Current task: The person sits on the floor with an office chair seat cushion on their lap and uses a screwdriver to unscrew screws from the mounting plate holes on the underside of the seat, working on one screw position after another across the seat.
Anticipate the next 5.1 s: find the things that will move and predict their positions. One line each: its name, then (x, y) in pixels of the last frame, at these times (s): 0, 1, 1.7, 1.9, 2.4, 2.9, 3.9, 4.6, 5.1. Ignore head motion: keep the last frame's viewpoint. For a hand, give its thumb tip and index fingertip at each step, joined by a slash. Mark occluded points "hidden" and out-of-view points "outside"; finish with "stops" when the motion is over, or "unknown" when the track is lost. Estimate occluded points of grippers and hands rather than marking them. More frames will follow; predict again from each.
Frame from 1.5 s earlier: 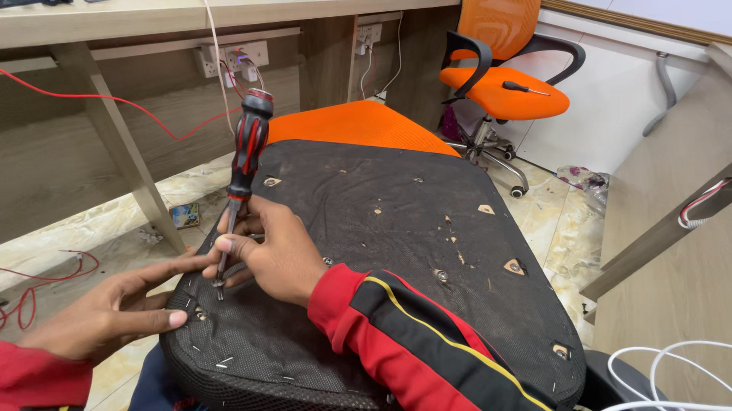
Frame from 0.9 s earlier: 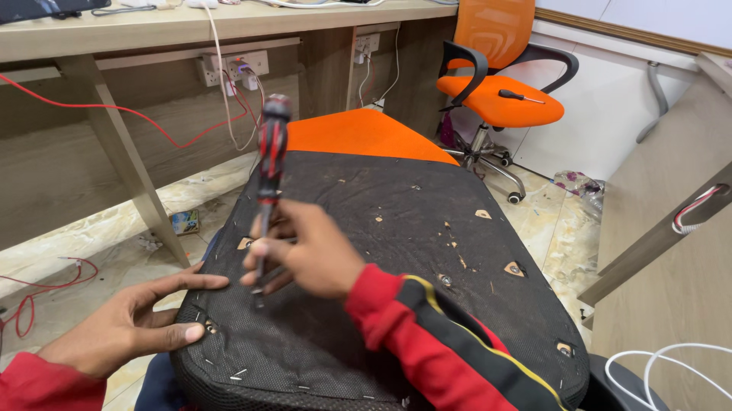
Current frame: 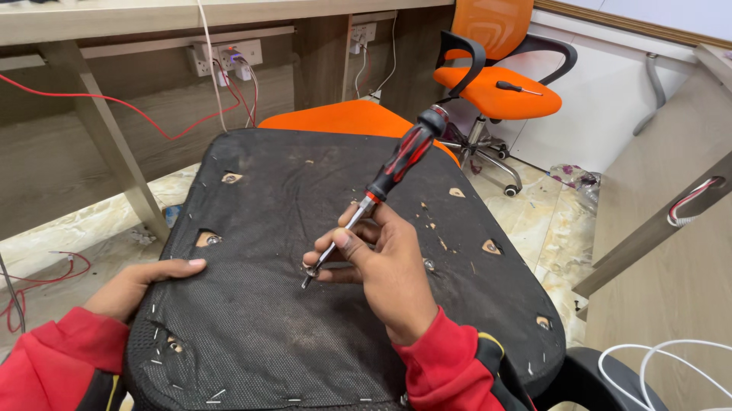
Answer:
red and black screwdriver: (383, 186) (402, 194) (404, 198) (392, 190) (374, 196) (368, 201) (358, 205) (357, 204) (343, 203)
black chair seat cushion: (337, 257) (310, 213) stops
small dark metal screw: (307, 281) (342, 278) (353, 286) (353, 289) (351, 293) (351, 298) (351, 297) hidden hidden
left hand: (193, 267)/(208, 285) (342, 298)/(258, 231) (354, 302)/(346, 292) (351, 304)/(346, 295) (355, 305)/(344, 297) (363, 307)/(341, 301) (357, 305)/(343, 297) stops
right hand: (341, 230)/(343, 225) (367, 232)/(369, 228) (374, 239)/(375, 233) (368, 240)/(370, 232) (359, 248)/(354, 237) (356, 254)/(349, 243) (342, 258)/(352, 246) (342, 259)/(341, 242) (343, 258)/(337, 239)

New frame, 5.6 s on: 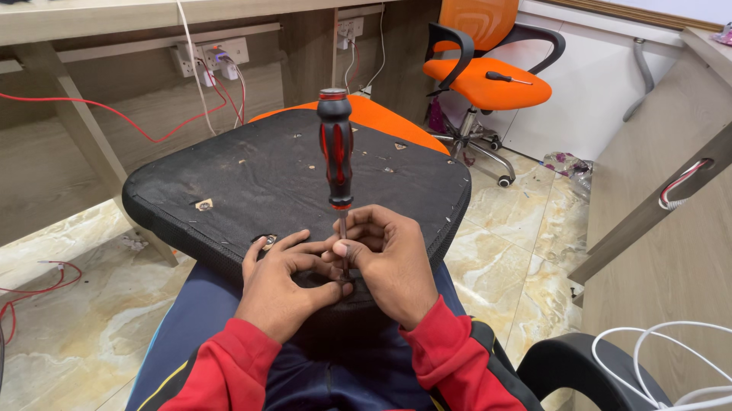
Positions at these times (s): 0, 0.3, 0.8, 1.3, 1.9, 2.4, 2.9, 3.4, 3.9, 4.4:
red and black screwdriver: (340, 188) (348, 191) (354, 193) (354, 192) (349, 194) (350, 193) (342, 190) (358, 195) (334, 195) (345, 193)

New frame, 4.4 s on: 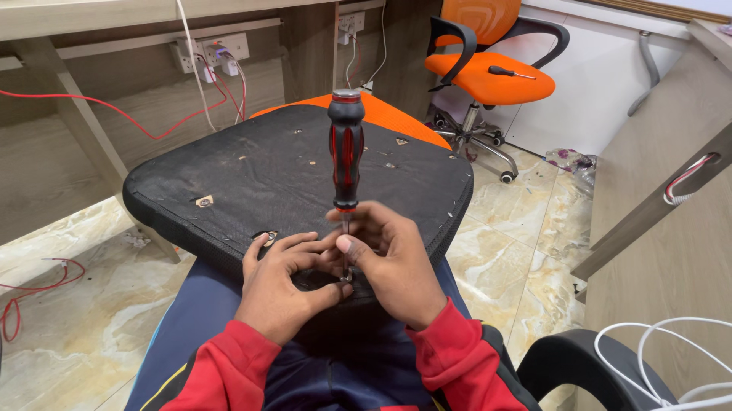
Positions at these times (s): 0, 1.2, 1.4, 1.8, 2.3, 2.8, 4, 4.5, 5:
red and black screwdriver: (345, 191) (322, 202) (349, 195) (347, 198) (344, 195) (345, 200) (356, 202) (354, 202) (354, 196)
right hand: (342, 243)/(333, 222) (330, 251)/(332, 232) (336, 243)/(329, 233) (333, 248)/(329, 228) (340, 243)/(335, 227) (332, 248)/(343, 234) (342, 239)/(340, 232) (347, 243)/(343, 234) (352, 217)/(335, 201)

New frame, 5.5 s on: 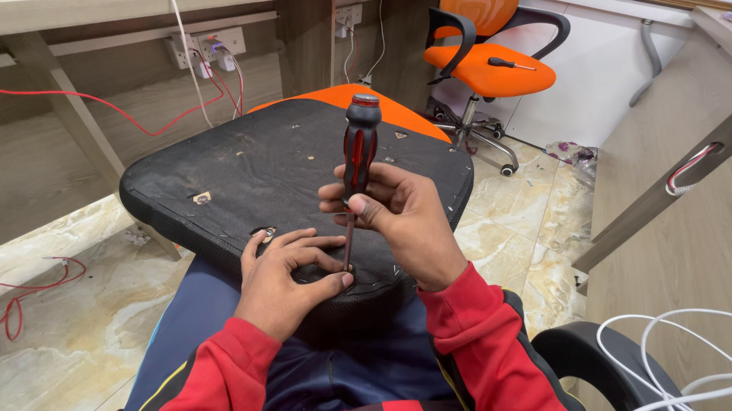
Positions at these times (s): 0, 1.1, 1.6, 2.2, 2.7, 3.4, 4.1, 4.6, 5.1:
left hand: (349, 281)/(344, 276) (350, 282)/(343, 275) (349, 283)/(344, 274) (349, 282)/(344, 274) (348, 283)/(343, 274) (348, 282)/(343, 274) (347, 282)/(340, 275) (355, 277)/(330, 275) (363, 268)/(351, 222)
right hand: (349, 199)/(338, 170) (343, 214)/(341, 176) (344, 199)/(346, 168) (355, 210)/(365, 172) (342, 204)/(348, 171) (357, 164)/(327, 151) (365, 143)/(324, 132) (359, 145)/(326, 140) (356, 150)/(331, 144)

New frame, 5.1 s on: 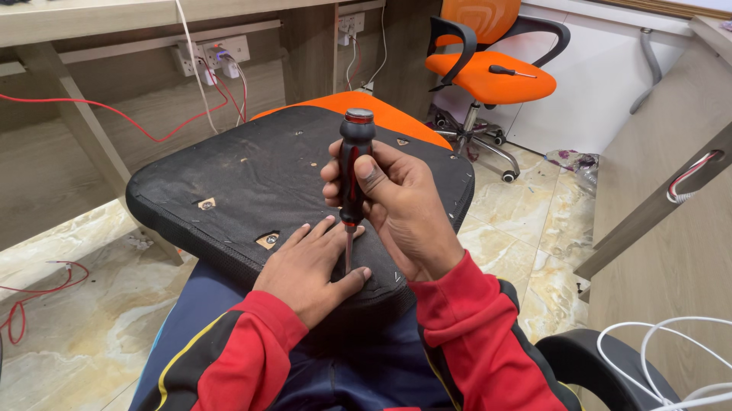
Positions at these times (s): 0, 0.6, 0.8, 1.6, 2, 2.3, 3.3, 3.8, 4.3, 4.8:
red and black screwdriver: (352, 201) (348, 201) (350, 203) (355, 204) (358, 169) (350, 203) (356, 202) (363, 200) (378, 190) (420, 186)
left hand: (366, 273)/(353, 228) (365, 276)/(353, 227) (363, 274)/(353, 228) (363, 276)/(348, 233) (361, 276)/(346, 233) (363, 275)/(350, 226) (364, 274)/(352, 231) (364, 274)/(351, 229) (356, 284)/(354, 241) (398, 298)/(354, 223)
right hand: (361, 156)/(335, 150) (348, 160)/(333, 145) (349, 165)/(321, 143) (352, 162)/(338, 152) (346, 164)/(332, 156) (368, 144)/(328, 132) (374, 153)/(339, 150) (385, 145)/(346, 140) (365, 199)/(361, 192) (400, 189)/(401, 182)

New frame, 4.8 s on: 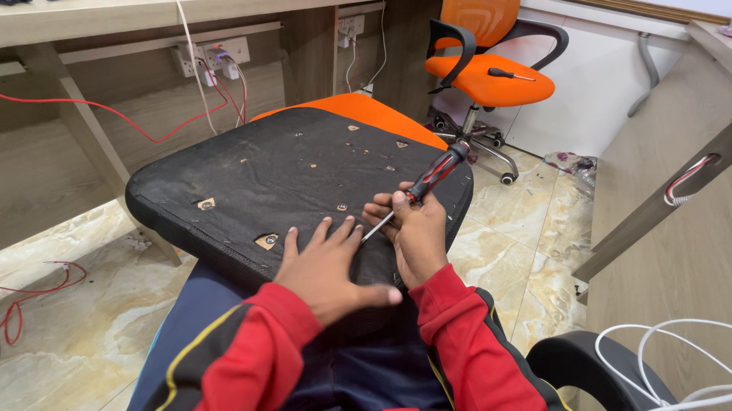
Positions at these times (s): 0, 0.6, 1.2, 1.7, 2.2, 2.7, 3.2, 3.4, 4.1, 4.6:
red and black screwdriver: (419, 190) (420, 182) (402, 178) (385, 181) (409, 169) (432, 204) (387, 224) (370, 138) (371, 158) (353, 157)
black chair seat cushion: (305, 198) (302, 199) (286, 221) (276, 234) (273, 235) (278, 249) (333, 262) (335, 260) (344, 248) (351, 254)
left hand: (397, 301)/(353, 226) (371, 317)/(354, 232) (258, 360)/(295, 270) (250, 236)/(191, 196) (199, 235)/(77, 213) (183, 257)/(99, 235) (220, 267)/(144, 223) (231, 262)/(187, 212) (325, 269)/(315, 212) (324, 269)/(311, 217)
right hand: (399, 192)/(400, 185) (399, 188)/(401, 183) (390, 184)/(387, 186) (386, 195)/(395, 187) (410, 183)/(424, 177) (430, 228)/(449, 216) (395, 241)/(406, 235) (374, 151)/(359, 159) (350, 160)/(353, 156) (328, 177)/(336, 161)

